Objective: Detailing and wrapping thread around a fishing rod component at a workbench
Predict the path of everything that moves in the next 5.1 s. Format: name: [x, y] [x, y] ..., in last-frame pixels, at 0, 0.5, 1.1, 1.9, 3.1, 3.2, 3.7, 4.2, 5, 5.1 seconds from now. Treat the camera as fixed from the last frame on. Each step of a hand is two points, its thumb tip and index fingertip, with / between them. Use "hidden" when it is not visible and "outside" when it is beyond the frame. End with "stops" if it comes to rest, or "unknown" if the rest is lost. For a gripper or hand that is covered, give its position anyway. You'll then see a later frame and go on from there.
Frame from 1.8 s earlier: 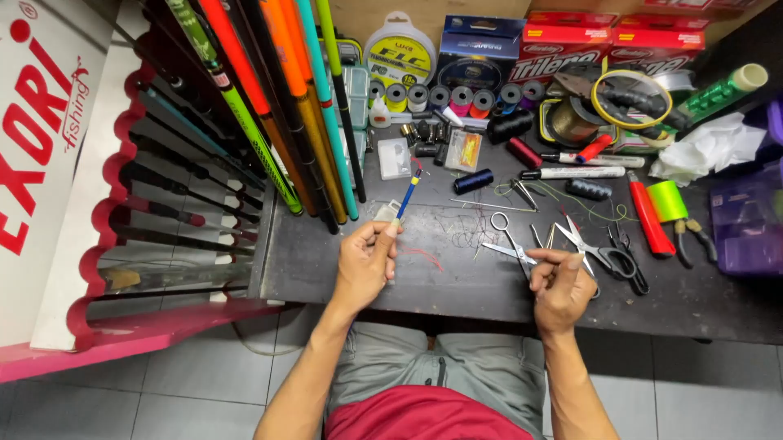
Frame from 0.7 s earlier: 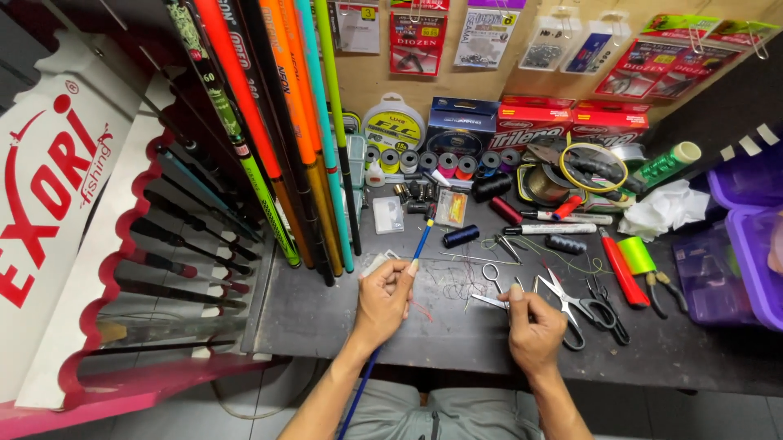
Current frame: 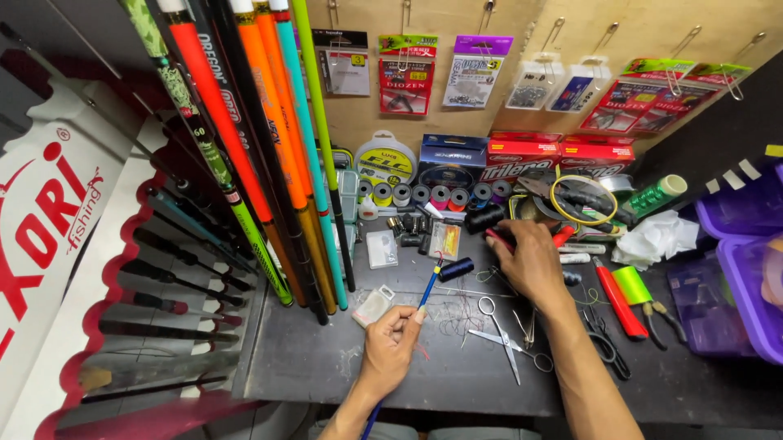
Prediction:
blue fishing rod section with yellow band and red tip cord: [426, 295] [428, 281] [429, 256] [437, 290] outside outside [416, 396] [403, 343] [359, 374] [338, 387]
dark red thread spool: [499, 240] [507, 238] [518, 212] [488, 260] [505, 241] stops
navy blue thread spool: [455, 269] [455, 269] [455, 269] [455, 269] [455, 269] [455, 269] [451, 276] [467, 298] [494, 229] [489, 228]
left hand: [422, 316]/[424, 324] [425, 299]/[425, 312] [444, 265]/[437, 278] [463, 292]/[465, 293] outside outside/[485, 413] [431, 390]/[424, 355] [423, 349]/[420, 312] [393, 383]/[409, 403] [376, 390]/[394, 413]
right hand: [490, 241]/[501, 223] [498, 240]/[500, 224] [525, 212]/[510, 198] [496, 256]/[479, 240] [500, 246]/[498, 233] [502, 245]/[498, 232] [463, 283]/[449, 264] [475, 313]/[465, 295] [504, 231]/[490, 235] [496, 235]/[488, 229]

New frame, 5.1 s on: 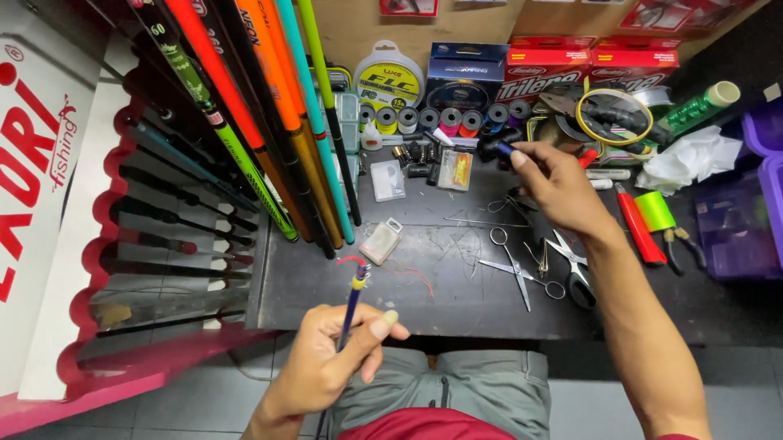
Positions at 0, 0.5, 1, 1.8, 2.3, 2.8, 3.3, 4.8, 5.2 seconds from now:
blue fishing rod section with yellow band and red tip cord: [347, 318] [339, 344] [394, 287] [354, 279] [387, 291] [400, 247] [433, 218] [476, 152] [473, 146]
navy blue thread spool: [507, 152] [492, 173] [494, 176] [494, 176] [494, 176] [494, 176] [494, 176] hidden hidden
left hand: [387, 321]/[406, 342] [381, 347]/[403, 360] [425, 292]/[423, 327] [386, 285]/[402, 304] [416, 296]/[430, 312] [402, 276]/[400, 235] [443, 233]/[442, 192] [507, 145]/[477, 109] [496, 136]/[489, 96]
right hand: [515, 158]/[505, 153] [497, 176]/[498, 162] [430, 308]/[404, 271] [496, 242]/[491, 250] [436, 316]/[419, 308] [502, 252]/[496, 255] [499, 212]/[498, 205] [527, 130]/[530, 126] [524, 126]/[523, 124]

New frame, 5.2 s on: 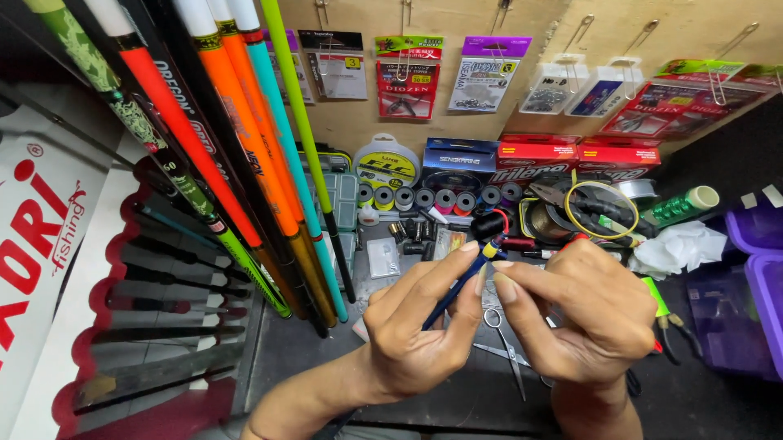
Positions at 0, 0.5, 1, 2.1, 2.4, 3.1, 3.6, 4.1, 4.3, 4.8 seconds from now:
blue fishing rod section with yellow band and red tip cord: [455, 288] [464, 260] [471, 274] [469, 273] [458, 279] [458, 276] [465, 272] [460, 271] [460, 275] [468, 284]
left hand: [478, 276]/[469, 247] [461, 277]/[470, 242] [459, 280]/[482, 274] [454, 283]/[460, 275] [450, 276]/[453, 268] [448, 274]/[450, 268] [455, 277]/[456, 268] [449, 273]/[450, 264] [449, 273]/[451, 264] [458, 284]/[458, 275]
right hand: [503, 272]/[503, 268] [478, 295]/[522, 193] [503, 282]/[490, 256] [484, 278]/[487, 271] [487, 292]/[468, 292] [513, 273]/[503, 242] [492, 281]/[487, 281] [487, 284]/[480, 284] [485, 282]/[483, 280] [484, 284]/[486, 280]

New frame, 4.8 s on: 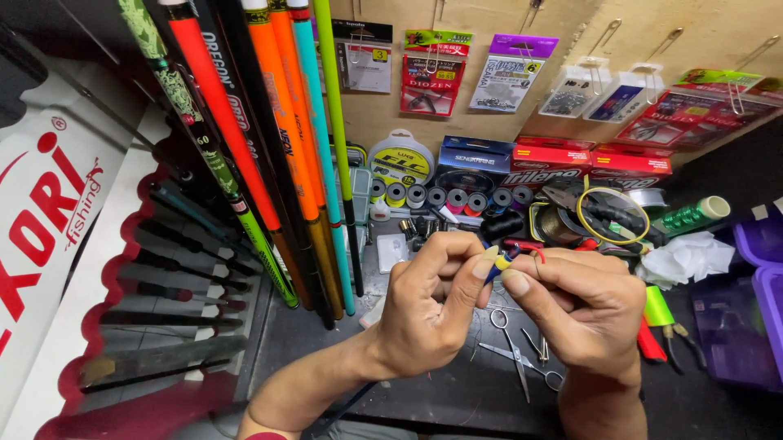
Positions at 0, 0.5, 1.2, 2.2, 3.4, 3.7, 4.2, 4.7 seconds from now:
blue fishing rod section with yellow band and red tip cord: [492, 273] [493, 264] [511, 253] [494, 244] [496, 253] [500, 250] stops
left hand: [486, 269]/[484, 262] [484, 262]/[470, 251] [510, 267]/[504, 248] [488, 263]/[494, 234] [503, 270]/[498, 250] [499, 268]/[510, 241] [499, 267]/[512, 243] [506, 275]/[505, 246]
right hand: [507, 274]/[507, 271] [508, 265]/[507, 260] [519, 258]/[516, 253] [548, 255]/[544, 258] [536, 256]/[528, 252] stops

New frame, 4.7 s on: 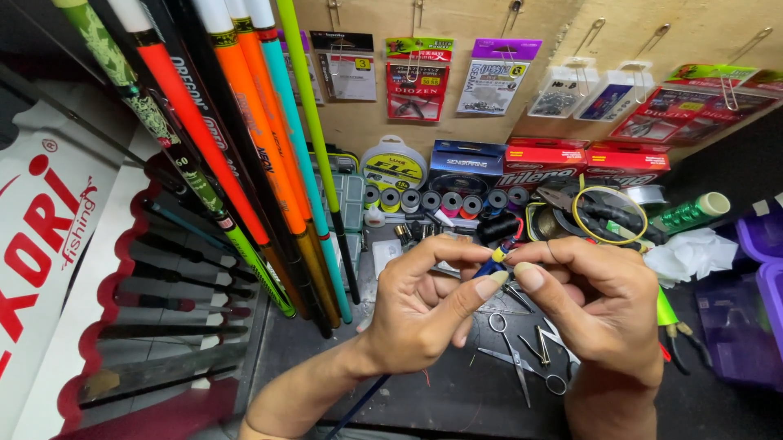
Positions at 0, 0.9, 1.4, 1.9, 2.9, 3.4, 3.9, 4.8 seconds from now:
blue fishing rod section with yellow band and red tip cord: [486, 268] [486, 269] [486, 268] [483, 284] [464, 282] [469, 281] [455, 301] [458, 270]
metal nail clipper: [537, 348] [537, 348] [537, 348] [537, 348] [537, 348] [537, 348] [538, 360] [502, 291]
left hand: [490, 287]/[489, 257] [477, 283]/[491, 285] [482, 277]/[492, 302] [493, 298]/[477, 305] [474, 293]/[460, 304] [478, 291]/[469, 303] [476, 287]/[470, 298] [467, 273]/[459, 268]
right hand: [523, 268]/[514, 261] [505, 283]/[505, 265] [492, 283]/[498, 285] [516, 266]/[497, 254] [633, 356]/[627, 347] [536, 364]/[543, 351] [535, 352]/[548, 368] [494, 320]/[543, 293]

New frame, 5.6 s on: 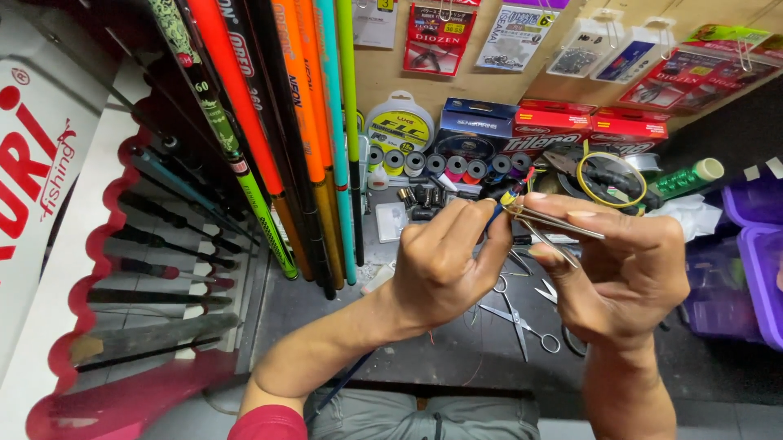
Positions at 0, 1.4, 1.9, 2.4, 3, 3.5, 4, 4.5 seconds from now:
blue fishing rod section with yellow band and red tip cord: [493, 216] [493, 211] [498, 205] [496, 215] [521, 190] [512, 205] stops
metal nail clipper: [547, 229] hidden [553, 307] stops
left hand: [504, 213]/[495, 211] [503, 221]/[497, 234] [514, 215]/[505, 221] [514, 210]/[510, 183] [515, 205]/[517, 187] [504, 220]/[505, 203] [506, 217]/[497, 198] [505, 218]/[496, 200]
right hand: [540, 257]/[587, 226] [565, 218]/[506, 158] [562, 203]/[586, 209] [572, 196]/[600, 205] [567, 189]/[598, 197] [576, 190]/[550, 169] [503, 308]/[501, 300] [474, 384]/[477, 362]

